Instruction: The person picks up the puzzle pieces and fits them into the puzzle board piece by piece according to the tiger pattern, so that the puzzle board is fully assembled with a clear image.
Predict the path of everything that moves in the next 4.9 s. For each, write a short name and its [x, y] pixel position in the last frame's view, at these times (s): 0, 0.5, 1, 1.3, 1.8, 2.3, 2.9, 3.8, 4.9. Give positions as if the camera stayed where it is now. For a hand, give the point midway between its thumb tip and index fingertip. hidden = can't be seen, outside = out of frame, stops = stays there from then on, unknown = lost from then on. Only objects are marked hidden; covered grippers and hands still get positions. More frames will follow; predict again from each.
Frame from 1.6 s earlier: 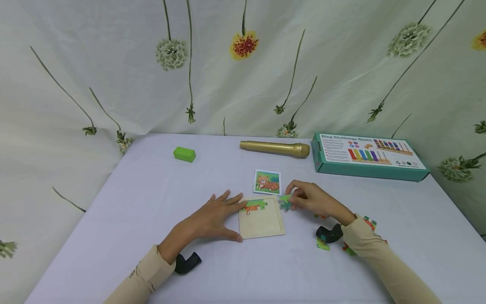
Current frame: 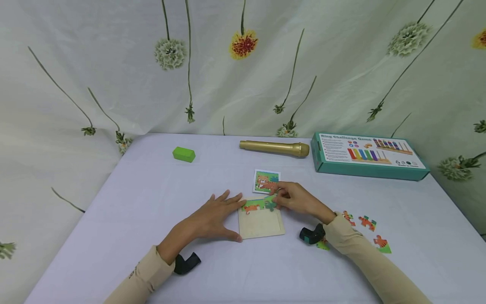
right hand: [262, 197] [260, 198] [259, 199] [259, 199] [260, 199] [260, 199] [259, 200] [259, 202] [295, 199]

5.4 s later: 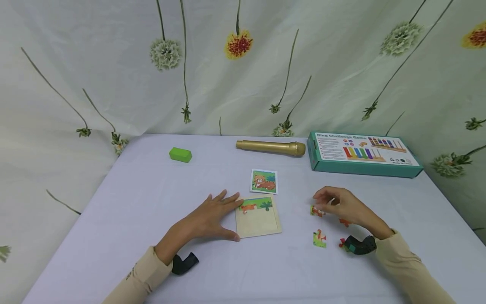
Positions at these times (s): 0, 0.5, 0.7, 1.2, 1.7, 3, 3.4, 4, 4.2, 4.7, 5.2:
green-edged tiger cheek puzzle piece: [317, 211] [317, 209] [317, 210] [315, 210] [314, 210] [310, 207] [307, 208] [297, 204] [293, 206] [281, 210] [269, 211]
right hand: [305, 203] [307, 209] [307, 210] [305, 210] [303, 211] [300, 205] [298, 205] [290, 203] [286, 203] [274, 206] [263, 209]

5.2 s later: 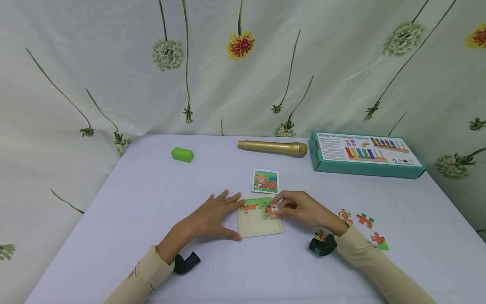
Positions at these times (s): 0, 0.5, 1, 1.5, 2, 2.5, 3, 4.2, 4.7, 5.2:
green-edged tiger cheek puzzle piece: [270, 211] [262, 213] [257, 214] [251, 214] stops
right hand: [265, 209] [256, 211] [251, 212] [245, 212] [242, 212] [242, 212] [242, 213] stops

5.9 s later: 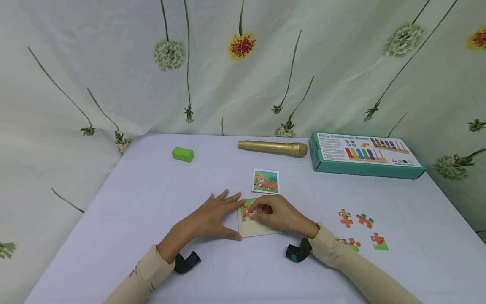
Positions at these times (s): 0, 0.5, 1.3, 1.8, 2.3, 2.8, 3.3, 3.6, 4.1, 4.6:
right hand: [243, 214] [249, 210] [279, 208] [297, 205] [312, 202] [325, 206] [333, 210] [333, 213] stops

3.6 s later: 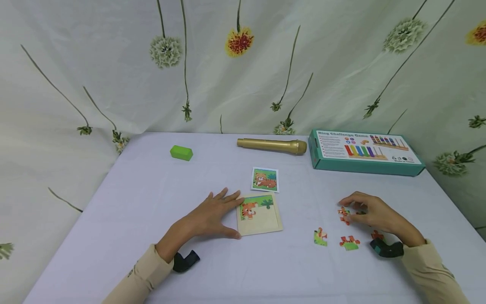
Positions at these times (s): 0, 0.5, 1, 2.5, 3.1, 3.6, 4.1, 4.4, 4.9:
orange tiger eye puzzle piece: [345, 215] [345, 215] [344, 215] [345, 203] [344, 201] [343, 200] [340, 199] [334, 199] [321, 199]
right hand: [332, 211] [333, 213] [333, 214] [335, 200] [336, 199] [336, 198] [334, 198] [328, 198] [315, 200]

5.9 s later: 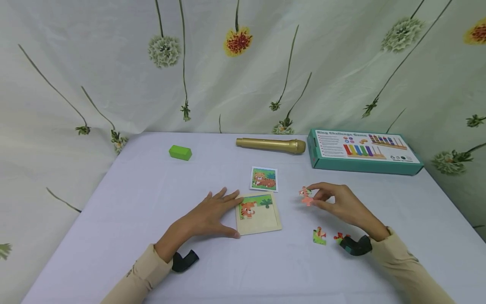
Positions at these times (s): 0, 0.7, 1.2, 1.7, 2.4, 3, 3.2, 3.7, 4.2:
orange tiger eye puzzle piece: [306, 196] [282, 205] [269, 209] [262, 211] [257, 211] stops
right hand: [300, 197] [275, 205] [262, 209] [255, 210] [251, 211] stops

